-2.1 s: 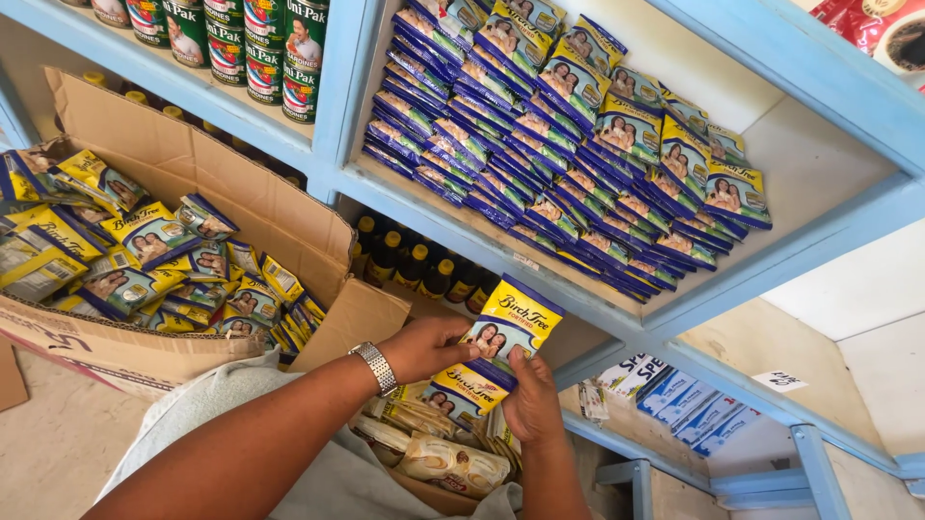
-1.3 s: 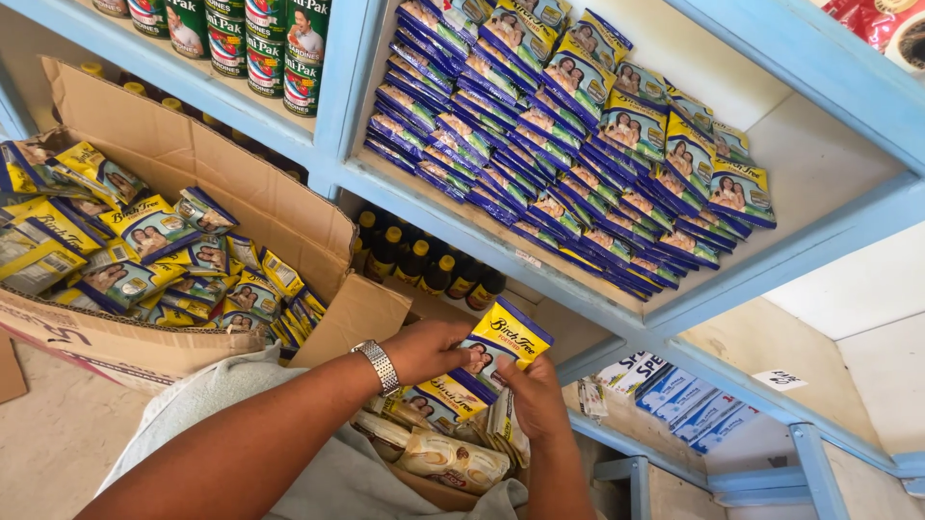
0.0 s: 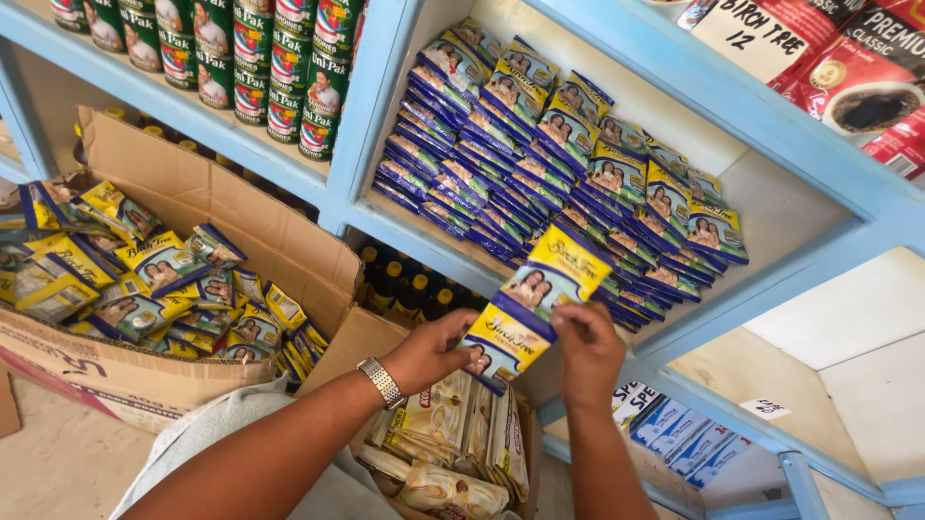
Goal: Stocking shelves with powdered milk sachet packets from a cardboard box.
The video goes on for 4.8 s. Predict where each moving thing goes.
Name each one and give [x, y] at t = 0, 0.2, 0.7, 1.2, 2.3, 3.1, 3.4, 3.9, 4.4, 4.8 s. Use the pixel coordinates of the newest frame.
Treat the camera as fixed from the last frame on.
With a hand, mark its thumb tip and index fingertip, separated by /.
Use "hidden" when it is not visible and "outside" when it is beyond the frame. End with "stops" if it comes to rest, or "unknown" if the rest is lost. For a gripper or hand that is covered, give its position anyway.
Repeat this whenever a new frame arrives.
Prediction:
yellow and blue Birch Tree twin milk sachet: [530, 308] [528, 280] [639, 164] [634, 155] [627, 152] hidden hidden hidden hidden [635, 159]
yellow and blue Birch Tree twin milk sachet: [134, 313] [134, 313] [134, 313] [134, 313] hidden hidden hidden hidden [295, 266] [470, 358]
left hand: [479, 355]/[490, 325] [483, 320]/[489, 281] [594, 207]/[611, 187] [612, 179]/[633, 159] [469, 230]/[482, 225] [153, 317]/[182, 310] [152, 334]/[167, 323] [153, 324]/[160, 321] [287, 272]/[290, 265] [467, 315]/[459, 313]
right hand: [554, 319]/[556, 313] [565, 290]/[564, 275] [669, 168]/[670, 150] [661, 138]/[668, 140] [642, 137]/[631, 137] [491, 372]/[489, 360] [462, 391]/[458, 379] [468, 398]/[465, 387] [471, 394]/[467, 385] [453, 419]/[470, 363]

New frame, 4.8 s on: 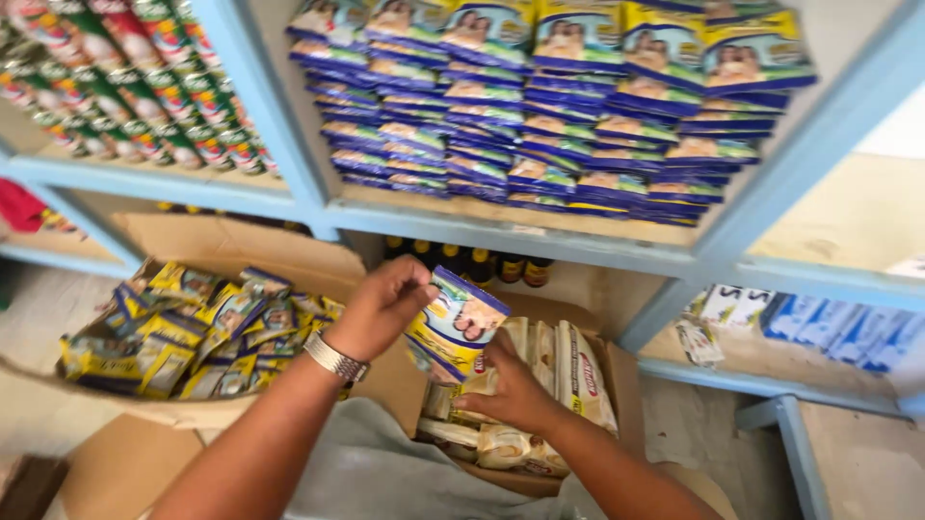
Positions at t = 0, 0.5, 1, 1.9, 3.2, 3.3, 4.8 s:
yellow and blue Birch Tree twin milk sachet: [451, 335] [493, 348] [487, 351] [479, 412] [477, 363] [475, 364] [507, 310]
left hand: [432, 293]/[423, 294] [470, 320]/[476, 312] [461, 326]/[456, 293] [478, 391]/[486, 364] [487, 355]/[485, 344] [486, 353]/[487, 343] [476, 349]/[474, 311]
right hand: [456, 400]/[461, 337] [491, 365]/[489, 360] [503, 358]/[500, 353] [532, 342]/[492, 386] [527, 332]/[513, 329] [525, 335]/[514, 328] [559, 303]/[554, 300]

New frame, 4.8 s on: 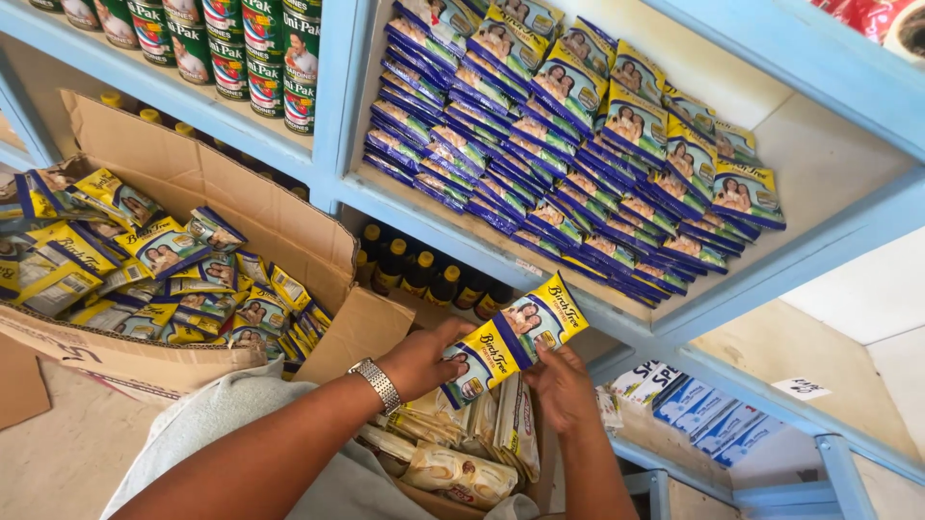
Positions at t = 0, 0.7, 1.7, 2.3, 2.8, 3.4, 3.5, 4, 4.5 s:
yellow and blue Birch Tree twin milk sachet: [512, 341] [522, 137] outside outside outside hidden hidden hidden hidden
yellow and blue Birch Tree twin milk sachet: [163, 248] [163, 248] [163, 248] [163, 248] hidden hidden hidden [191, 235] [189, 235]
left hand: [465, 368]/[471, 331] [441, 195]/[446, 169] [421, 18]/outside [371, 161]/[389, 148] [246, 226]/[256, 221] [195, 266]/[217, 256] [204, 266]/[226, 257] [208, 269]/[224, 266] [197, 259]/[202, 256]
right hand: [544, 346]/[538, 342] [560, 146]/[571, 149] [479, 15]/outside [450, 23]/outside [469, 61]/[466, 9] [439, 326]/[431, 304] [442, 345]/[434, 324] [480, 399]/[478, 383] [483, 397]/[480, 381]

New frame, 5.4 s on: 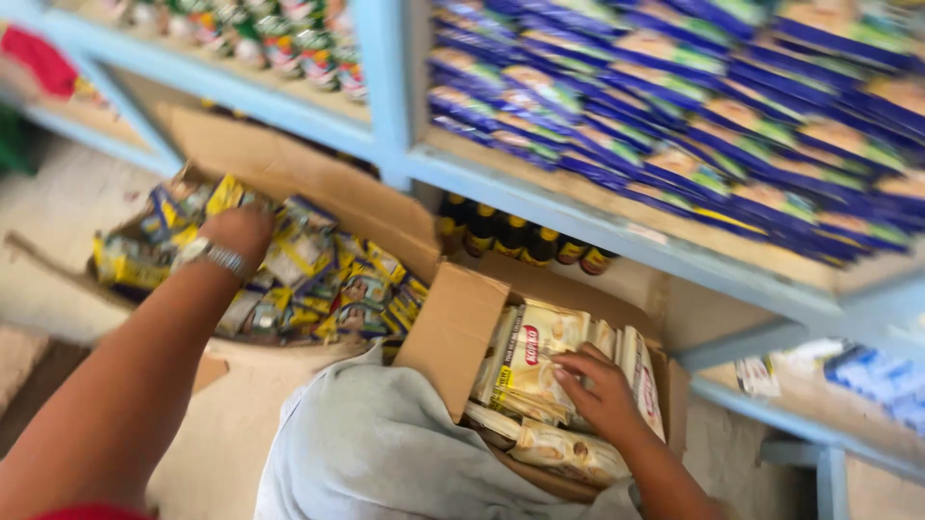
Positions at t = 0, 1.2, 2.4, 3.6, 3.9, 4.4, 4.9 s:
yellow and blue Birch Tree twin milk sachet: [286, 243] [626, 383] [577, 400] [550, 385] [553, 388] [556, 404] [555, 434]
left hand: [260, 233]/[263, 228] [559, 364]/[568, 327] [578, 372]/[581, 350] [564, 345]/[561, 329] [559, 350]/[563, 329] [558, 363]/[552, 350] [564, 380]/[565, 360]
right hand: [560, 374]/[557, 359] [601, 384]/[588, 348] [591, 373]/[578, 361] [537, 424]/[532, 394] [541, 410]/[534, 392] [578, 378]/[559, 364] [585, 382]/[578, 361]

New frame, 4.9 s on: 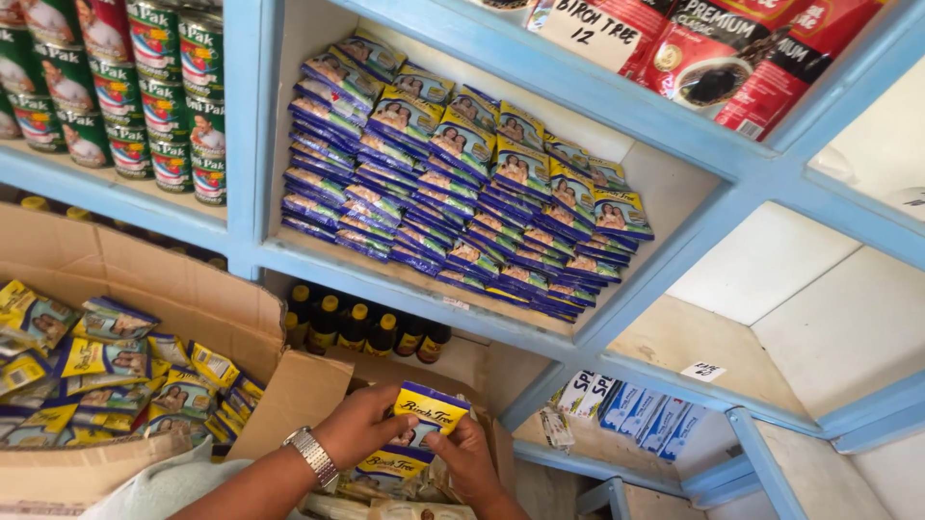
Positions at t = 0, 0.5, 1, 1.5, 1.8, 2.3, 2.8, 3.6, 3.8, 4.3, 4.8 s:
yellow and blue Birch Tree twin milk sachet: [410, 441] [422, 447] [416, 443] [422, 447] [415, 456] [416, 453] [411, 444] [420, 458] [414, 466] [413, 468] [460, 503]
left hand: [415, 419]/[415, 408] [421, 425]/[417, 409] [420, 417]/[415, 409] [419, 414]/[413, 417] [417, 428]/[416, 416] [413, 421]/[410, 417] [409, 412]/[405, 410] [419, 430]/[415, 426] [418, 434]/[415, 429] [388, 461]/[390, 455] [436, 506]/[438, 501]
right hand: [432, 431]/[426, 417] [453, 425]/[442, 419] [444, 423]/[438, 414] [451, 415]/[445, 422] [427, 431]/[423, 431] [443, 419]/[436, 423] [466, 411]/[458, 412] [486, 417]/[495, 402] [476, 347]/[493, 313] [467, 315]/[478, 297] [475, 338]/[489, 308]

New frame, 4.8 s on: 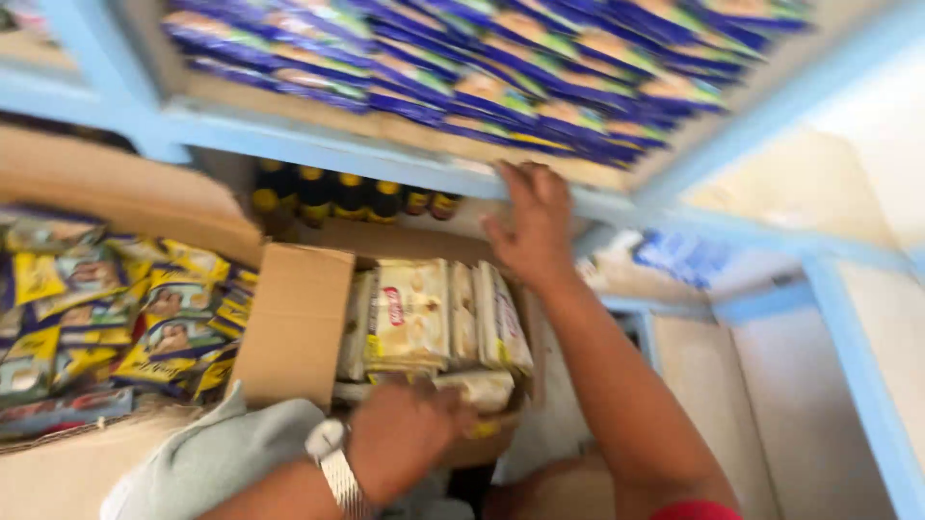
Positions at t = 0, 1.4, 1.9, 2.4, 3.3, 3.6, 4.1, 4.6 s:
yellow and blue Birch Tree twin milk sachet: [477, 425] [484, 418] [521, 396] [495, 339] [488, 333] [486, 325] [494, 342] [492, 331]
left hand: [448, 431]/[451, 423] [458, 410]/[456, 401] [496, 395]/[486, 387] [492, 274]/[492, 279] [409, 262]/[412, 268] [435, 303]/[436, 282] [452, 345]/[476, 303] [459, 312]/[468, 288]

